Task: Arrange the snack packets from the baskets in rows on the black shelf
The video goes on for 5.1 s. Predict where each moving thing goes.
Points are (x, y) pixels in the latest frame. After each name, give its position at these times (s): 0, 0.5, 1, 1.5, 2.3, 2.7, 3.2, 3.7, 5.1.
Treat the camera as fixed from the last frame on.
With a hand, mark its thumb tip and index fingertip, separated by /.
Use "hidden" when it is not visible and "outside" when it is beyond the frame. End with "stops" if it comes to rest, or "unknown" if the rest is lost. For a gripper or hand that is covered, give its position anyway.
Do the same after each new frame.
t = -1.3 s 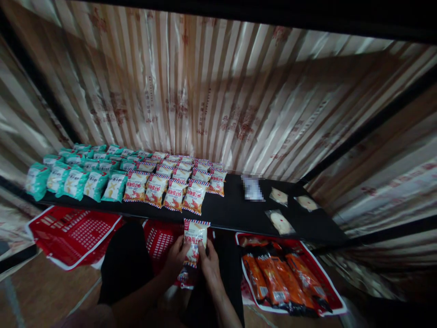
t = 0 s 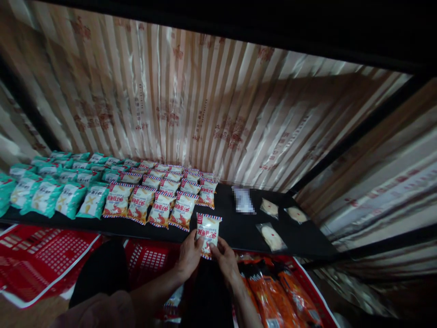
red and white shrimp snack packet: (207, 235) (213, 226) (211, 218) (208, 210) (207, 206) stops
left hand: (201, 238)/(200, 233) (202, 240)/(200, 226) (204, 247)/(205, 227) (204, 238)/(204, 220) (203, 235)/(204, 216) (203, 236)/(205, 218) (203, 237)/(208, 219) (205, 233)/(210, 217) (206, 230)/(211, 216)
right hand: (211, 243)/(210, 236) (214, 233)/(214, 229) (212, 223)/(213, 220) (210, 216)/(210, 213) (209, 212)/(209, 208) (210, 211)/(213, 204) (216, 207)/(218, 203) (222, 196)/(212, 197) (231, 192)/(222, 191)

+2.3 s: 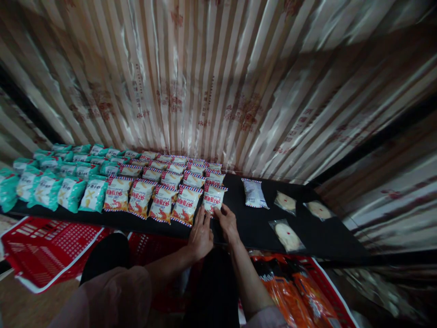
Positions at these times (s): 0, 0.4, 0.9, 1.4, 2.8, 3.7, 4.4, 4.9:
left hand: (207, 232)/(209, 211) (207, 233)/(210, 213) (207, 234)/(213, 214) (210, 229)/(216, 212) (211, 226)/(217, 211) (173, 278)/(182, 270) (169, 260)/(169, 257) unknown
right hand: (215, 207)/(214, 202) (216, 206)/(219, 197) (223, 202)/(225, 197) (230, 189)/(219, 189) (240, 185)/(230, 183) (178, 264)/(175, 260) (174, 274)/(173, 271) (177, 271)/(176, 271)

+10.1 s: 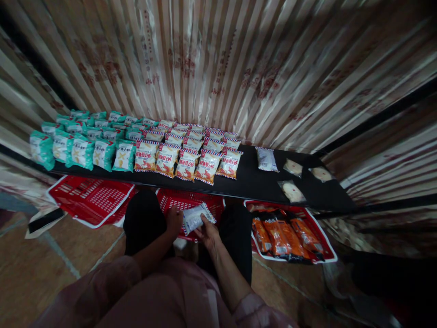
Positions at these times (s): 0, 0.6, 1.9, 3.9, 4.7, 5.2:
red and white shrimp snack packet: (197, 218) (199, 218) (196, 218) (222, 203) (235, 188) (240, 178)
left hand: (181, 211)/(182, 209) (184, 227)/(195, 215) (195, 218)/(199, 212) (220, 211)/(217, 203) (226, 195)/(225, 188) (225, 197)/(227, 184)
right hand: (201, 213)/(203, 217) (202, 212)/(204, 215) (205, 211)/(209, 206) (227, 202)/(221, 200) (235, 195)/(235, 190) (239, 184)/(240, 181)

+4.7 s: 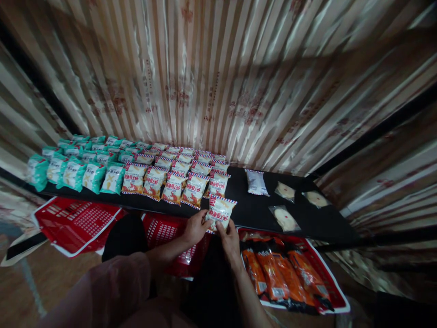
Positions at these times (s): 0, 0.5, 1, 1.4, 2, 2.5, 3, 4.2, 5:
red and white shrimp snack packet: (219, 213) (225, 203) (220, 196) (218, 193) stops
left hand: (210, 221)/(210, 213) (209, 223)/(212, 208) (208, 223)/(215, 210) (206, 220)/(213, 209) (206, 219)/(213, 210) (211, 219)/(219, 215) (213, 217)/(222, 211) stops
right hand: (218, 222)/(220, 216) (223, 210)/(225, 206) (220, 202)/(223, 199) (218, 200)/(221, 198) (218, 201)/(221, 196) (230, 197)/(229, 193) (226, 190)/(226, 186) (226, 187)/(226, 185) (222, 195)/(224, 193)

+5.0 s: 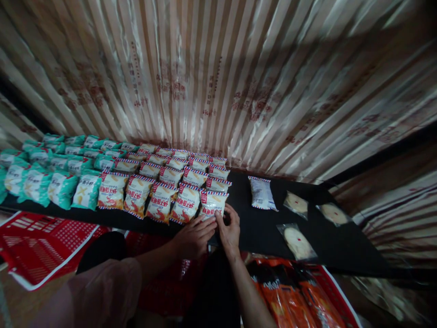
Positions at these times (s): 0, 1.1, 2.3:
left hand: (208, 243)/(216, 231) (182, 239)/(193, 225) (188, 233)/(197, 223)

